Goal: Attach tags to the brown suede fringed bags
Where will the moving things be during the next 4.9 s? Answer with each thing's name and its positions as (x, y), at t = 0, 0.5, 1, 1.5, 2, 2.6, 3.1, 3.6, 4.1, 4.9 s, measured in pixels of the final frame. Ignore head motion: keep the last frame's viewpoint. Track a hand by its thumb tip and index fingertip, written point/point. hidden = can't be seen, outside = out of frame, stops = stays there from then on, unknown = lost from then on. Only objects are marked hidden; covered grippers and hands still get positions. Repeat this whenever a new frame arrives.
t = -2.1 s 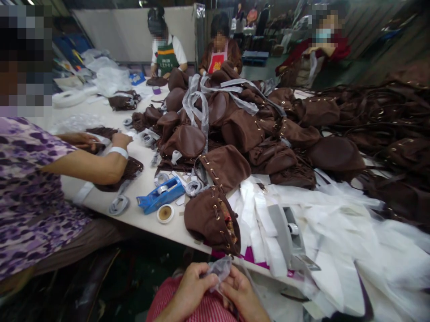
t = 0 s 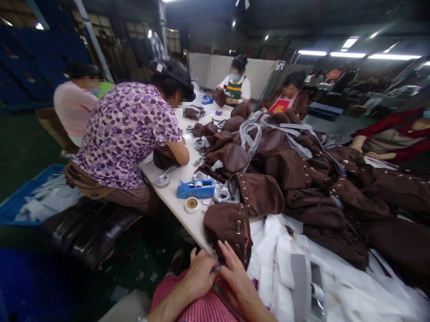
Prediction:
plastic-wrapped coiled strap: (217, 268) (218, 272) (222, 271) (221, 268) (220, 271) (222, 263) (214, 257) (213, 258) (217, 265) (217, 257)
left hand: (217, 274)/(219, 281) (213, 271)/(219, 277) (214, 270)/(222, 274) (212, 268)/(216, 271) (212, 269)/(213, 273) (217, 263)/(216, 264) (209, 261)/(208, 262) (209, 261)/(208, 262) (209, 266)/(216, 267) (213, 258)/(212, 260)
right hand: (218, 283)/(214, 281) (218, 265)/(216, 272) (221, 264)/(220, 269) (221, 260)/(219, 266) (222, 262)/(221, 268) (224, 254)/(226, 261) (218, 260)/(218, 265) (220, 266)/(216, 269) (220, 262)/(223, 268) (218, 249)/(222, 255)

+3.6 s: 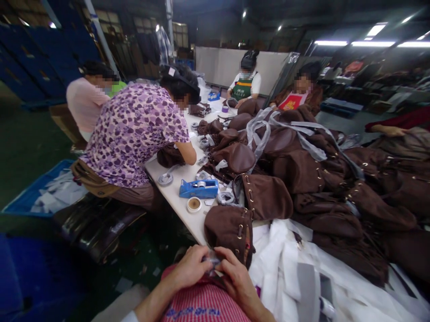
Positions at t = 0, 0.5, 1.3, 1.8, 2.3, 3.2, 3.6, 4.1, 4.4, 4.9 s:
plastic-wrapped coiled strap: (213, 262) (216, 270) (217, 262) (216, 263) (220, 263) (222, 265) (228, 274) (234, 277) (235, 274) (237, 270)
left hand: (208, 265)/(208, 266) (208, 270)/(216, 272) (212, 262)/(212, 264) (215, 267)/(218, 266) (219, 265)/(219, 267) (225, 270)/(225, 272) (233, 283)/(230, 278) (234, 284)/(224, 280) unknown
right hand: (220, 271)/(215, 275) (219, 266)/(223, 273) (218, 253)/(222, 260) (218, 256)/(218, 256) (221, 255)/(218, 264) (228, 269)/(223, 276) (236, 283)/(227, 287) outside (333, 319)/(336, 320) outside

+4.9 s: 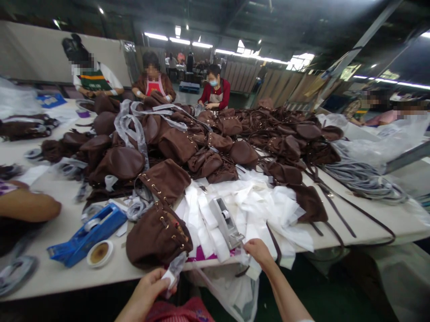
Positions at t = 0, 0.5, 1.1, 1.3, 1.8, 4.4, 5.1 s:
brown suede fringed bag: (158, 237) (158, 237) (158, 237) (158, 237) (158, 237) (167, 251) (166, 210)
plastic-wrapped coiled strap: (173, 272) (187, 267) (184, 269) (186, 271) (185, 275) hidden (196, 216)
left hand: (175, 277)/(173, 283) (186, 277)/(182, 277) (178, 274)/(176, 282) (178, 275)/(176, 284) (179, 281)/(179, 287) (154, 232)/(165, 231) (133, 248)/(145, 229)
right hand: (246, 245)/(250, 253) (187, 278)/(190, 287) (183, 286)/(181, 292) (186, 292)/(187, 281) (180, 290)/(184, 276) (192, 253)/(194, 248) (191, 234)/(175, 224)

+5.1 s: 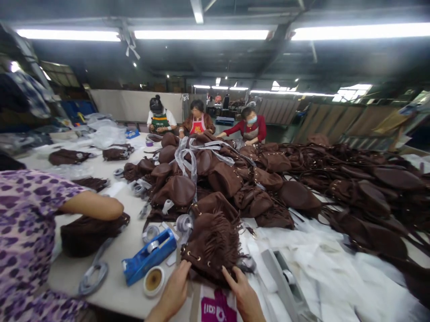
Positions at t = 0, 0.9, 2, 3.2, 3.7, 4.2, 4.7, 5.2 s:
brown suede fringed bag: (212, 246) (209, 252) (210, 249) (214, 255) (210, 255) (207, 257) stops
white tissue paper sheet: hidden hidden hidden hidden outside (232, 276) outside (212, 317)
left hand: (182, 284)/(194, 264) (208, 294)/(205, 295) (210, 285)/(207, 293) (206, 295)/(207, 298) (204, 288)/(201, 299) (203, 288)/(201, 302) (206, 285)/(205, 304) (206, 290)/(208, 310)
right hand: (243, 288)/(224, 268) (221, 291)/(209, 264) (262, 283)/(248, 283) unknown

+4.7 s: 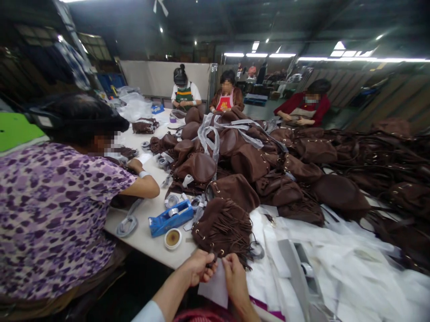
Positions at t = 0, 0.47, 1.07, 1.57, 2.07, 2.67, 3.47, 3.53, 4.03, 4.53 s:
white tissue paper sheet: (214, 284) (219, 276) (215, 269) (216, 271) (212, 270) (210, 270) (210, 271) (207, 271) stops
left hand: (217, 251)/(215, 265) (216, 255)/(217, 270) (218, 265)/(215, 282) (212, 257)/(215, 266) (210, 255)/(211, 262) (208, 259)/(206, 263) (209, 260)/(207, 266) (209, 259)/(207, 266) (203, 258)/(210, 261) (211, 257)/(215, 262)
right hand: (222, 258)/(224, 264) (218, 263)/(221, 258) (213, 255)/(220, 256) (212, 256)/(220, 255) (222, 261)/(219, 257) (213, 260)/(218, 264) (211, 259)/(217, 261) stops

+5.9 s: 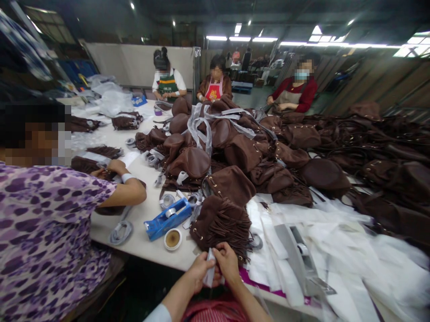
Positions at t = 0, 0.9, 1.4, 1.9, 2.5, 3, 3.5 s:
white tissue paper sheet: (210, 267) (210, 257) (210, 258) (210, 262) (212, 257) stops
left hand: (218, 258)/(214, 258) (218, 254)/(212, 258) (218, 254)/(212, 258) (217, 254)/(212, 256) (220, 258)/(214, 258) (213, 249)/(213, 258) (214, 249)/(213, 258)
right hand: (214, 249)/(216, 250) (330, 264)/(329, 271) (324, 262)/(324, 261) (320, 303)/outside (218, 259)/(218, 265) (210, 249)/(216, 259) (215, 259)/(221, 269)

